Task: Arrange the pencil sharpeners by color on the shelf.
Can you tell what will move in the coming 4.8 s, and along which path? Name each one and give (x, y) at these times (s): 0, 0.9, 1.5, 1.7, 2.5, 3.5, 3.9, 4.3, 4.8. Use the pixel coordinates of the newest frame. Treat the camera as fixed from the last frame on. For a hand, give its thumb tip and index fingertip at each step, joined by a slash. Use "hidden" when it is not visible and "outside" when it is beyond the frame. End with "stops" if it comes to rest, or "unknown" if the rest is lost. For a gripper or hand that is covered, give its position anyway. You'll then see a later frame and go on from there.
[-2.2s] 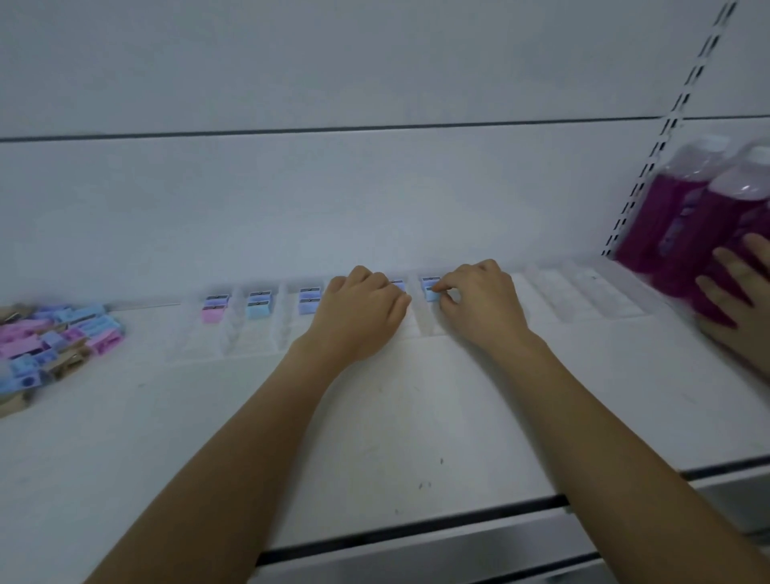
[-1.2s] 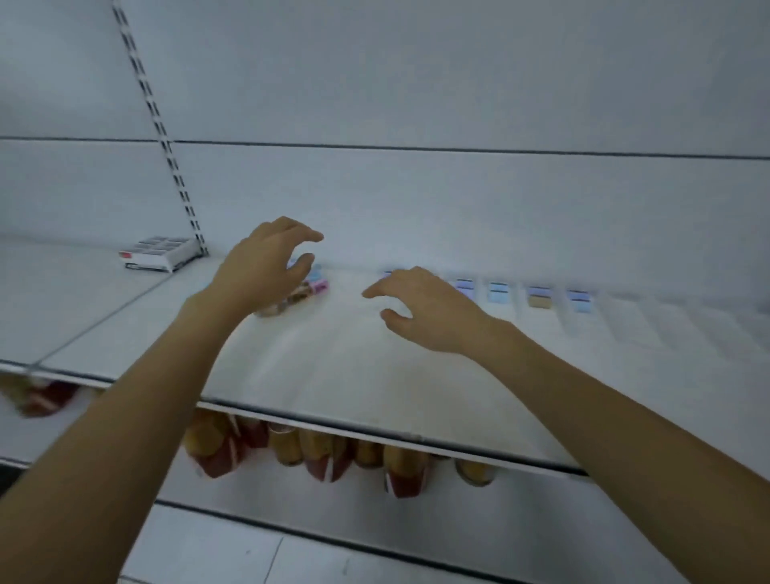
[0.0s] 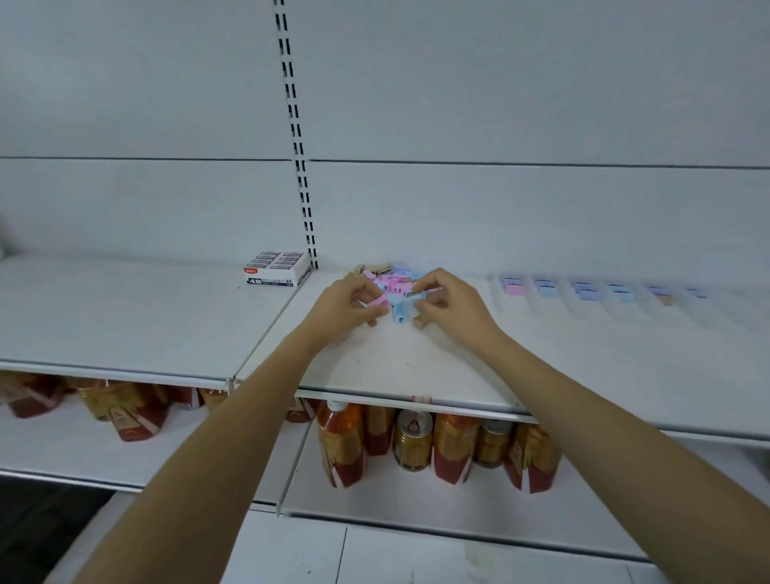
pink pencil sharpener: (378, 301) (611, 317) (539, 266) (519, 255) (517, 290) stops
light blue pencil sharpener: (416, 296) (677, 325) (628, 293) (593, 277) (548, 299) stops
left hand: (388, 307)/(381, 302) (632, 319)/(624, 307) (558, 260)/(548, 259) (542, 252)/(533, 253) (527, 288)/(519, 285) (526, 291)/(524, 285) (521, 288)/(506, 293) (403, 243)/(404, 231) (307, 265)/(321, 258)
right hand: (422, 304)/(415, 295) (665, 333)/(652, 302) (631, 296)/(627, 289) (594, 278)/(587, 273) (559, 292)/(548, 293) (561, 290)/(549, 287) (568, 289)/(555, 278) (489, 306)/(465, 287) (373, 300)/(362, 290)

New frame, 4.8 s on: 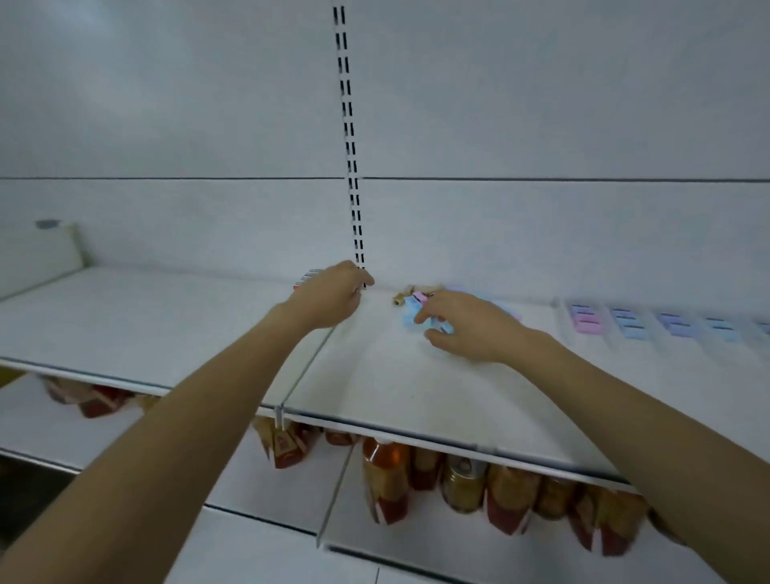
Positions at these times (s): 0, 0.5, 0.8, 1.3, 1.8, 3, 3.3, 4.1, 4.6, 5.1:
brown pencil sharpener: (398, 299) (399, 298) (402, 292) (385, 293) (448, 304) (669, 331) (682, 329) (687, 343) stops
brown pencil sharpener: (423, 288) (423, 288) (425, 287) (407, 282) (479, 337) outside outside (733, 347) stops
left hand: (355, 287)/(370, 279) (385, 293)/(406, 284) (395, 295)/(399, 292) (383, 284)/(390, 281) (454, 307)/(443, 300) (685, 334)/(674, 324) (697, 327)/(689, 322) (691, 343)/(672, 351) (694, 349)/(676, 355) (689, 338)/(674, 343)
right hand: (424, 327)/(412, 316) (449, 302)/(446, 291) (435, 286)/(435, 286) (410, 285)/(414, 274) (480, 342)/(485, 333) outside outside (747, 340)/(725, 339) (747, 346)/(720, 337) (761, 338)/(733, 326)

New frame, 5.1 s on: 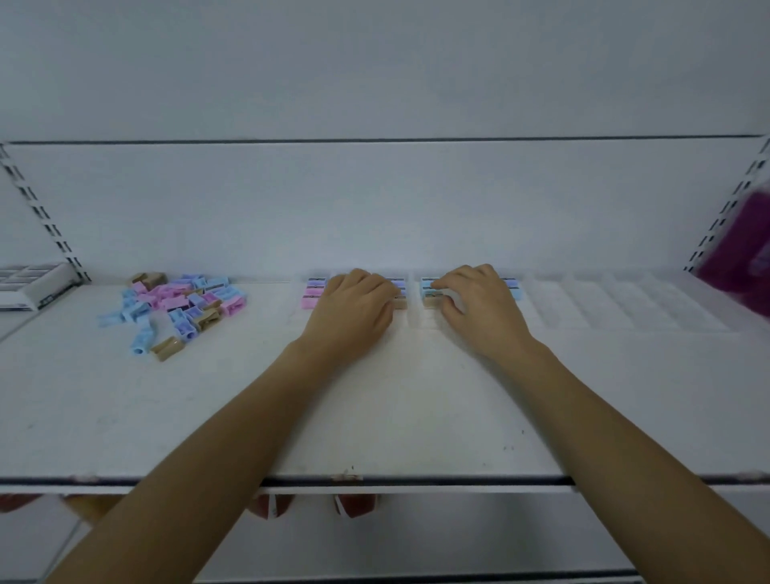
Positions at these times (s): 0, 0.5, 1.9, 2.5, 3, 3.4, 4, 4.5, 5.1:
brown pencil sharpener: (140, 279) hidden hidden (118, 279) (124, 277) (120, 302) (201, 340) (210, 345) (337, 268)
pink pencil sharpener: hidden hidden hidden (139, 290) (121, 296) (153, 324) (243, 353) (253, 349) (432, 317)
left hand: (381, 303)/(384, 308) (174, 277)/(185, 254) (81, 294)/(124, 274) (98, 284)/(110, 271) (99, 276)/(122, 262) (111, 299)/(116, 296) (195, 351)/(205, 320) (215, 360)/(214, 328) (358, 280)/(345, 277)
right hand: (447, 295)/(434, 284) (305, 349)/(286, 325) (121, 285)/(125, 284) (123, 296)/(132, 276) (138, 289)/(132, 282) (174, 314)/(160, 314) (250, 361)/(241, 344) (253, 362)/(249, 337) (424, 321)/(427, 310)

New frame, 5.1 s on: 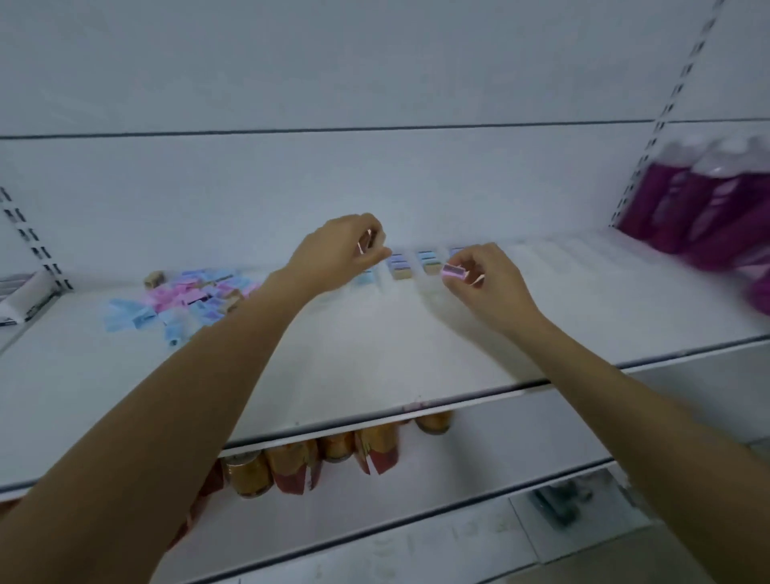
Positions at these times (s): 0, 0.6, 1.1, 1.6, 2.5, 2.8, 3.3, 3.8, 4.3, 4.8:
brown pencil sharpener: (367, 240) (471, 254) (479, 265) (474, 264) stops
pink pencil sharpener: (455, 272) (510, 244) (497, 264) stops
light blue pencil sharpener: hidden hidden hidden hidden hidden hidden (164, 336) (174, 319) (179, 318) (173, 308)
left hand: (388, 249)/(377, 247) (476, 254)/(470, 248) (477, 253)/(472, 253) (462, 261)/(466, 258) (425, 220)/(423, 211) (276, 226)/(276, 212) (74, 324)/(94, 298) (102, 326)/(116, 293) (119, 319)/(119, 311) (110, 317)/(141, 297)
right hand: (446, 277)/(447, 268) (509, 243)/(505, 235) (505, 257)/(501, 256) (515, 262)/(500, 258) (496, 259)/(476, 252) (372, 306)/(350, 286) (209, 369)/(193, 342) (171, 323)/(174, 316) (183, 321)/(164, 304) (182, 314)/(163, 295)

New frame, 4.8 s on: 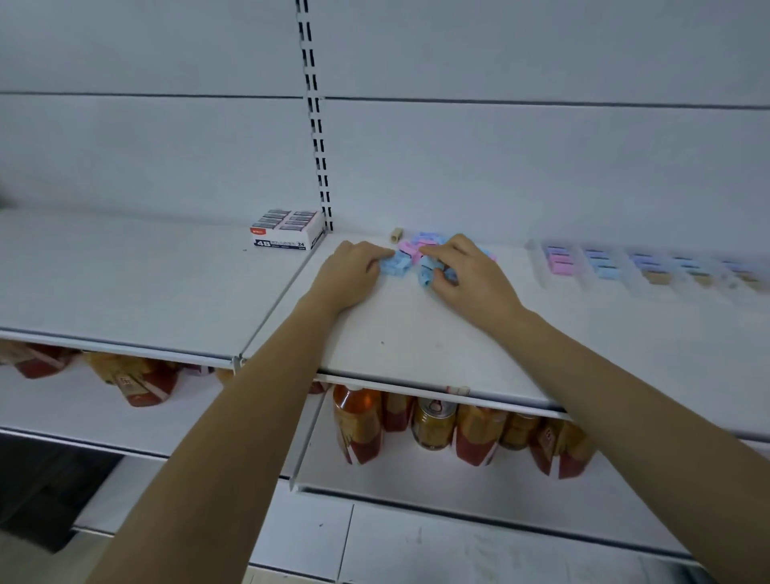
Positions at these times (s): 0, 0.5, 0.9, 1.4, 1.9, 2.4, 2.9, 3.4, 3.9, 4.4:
light blue pencil sharpener: (387, 264) (379, 266) (383, 251) (456, 238) (634, 233) (579, 266) (572, 282) (570, 281) stops
light blue pencil sharpener: (433, 264) (436, 268) (434, 266) (519, 259) (690, 253) (626, 260) (608, 284) stops
left hand: (369, 261)/(388, 249) (369, 264)/(375, 235) (376, 255)/(376, 245) (453, 250)/(464, 223) (653, 235)/(636, 231) (576, 253)/(572, 247) (568, 261)/(564, 262) (561, 269)/(560, 267) (558, 265)/(562, 262) (553, 271)/(562, 266)
right hand: (435, 271)/(420, 251) (442, 277)/(428, 258) (434, 275)/(436, 263) (517, 265)/(504, 249) (678, 259)/(671, 243) (617, 264)/(619, 256) (615, 282)/(610, 282) (620, 280)/(614, 281) (628, 282)/(618, 283) (626, 279)/(613, 278)

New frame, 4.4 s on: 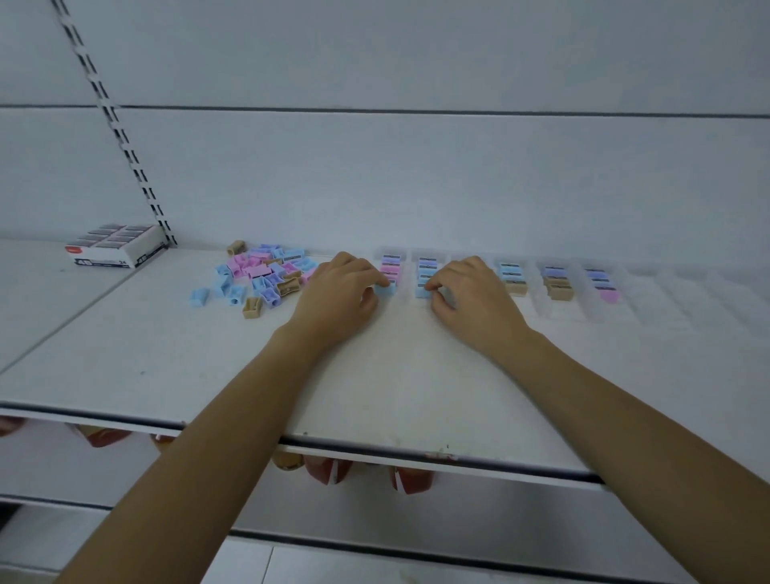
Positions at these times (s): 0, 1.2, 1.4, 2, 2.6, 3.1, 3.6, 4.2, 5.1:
light blue pencil sharpener: (200, 296) (200, 296) (200, 296) (179, 275) (157, 263) (172, 266) (267, 280) (384, 295) (474, 271)
light blue pencil sharpener: (223, 285) (223, 285) (223, 285) (220, 276) (183, 278) (218, 276) (346, 322) (491, 350) (546, 274)
left hand: (367, 284)/(383, 278) (152, 283)/(171, 266) (194, 301)/(195, 279) (181, 285)/(189, 261) (169, 276)/(144, 256) (187, 275)/(170, 262) (276, 284)/(268, 278) (385, 290)/(382, 284) (477, 270)/(480, 258)
right hand: (438, 290)/(431, 288) (280, 260)/(258, 244) (234, 265)/(224, 252) (215, 285)/(212, 259) (172, 291)/(178, 273) (211, 283)/(214, 268) (345, 329)/(340, 303) (500, 354)/(488, 337) (544, 281)/(539, 266)

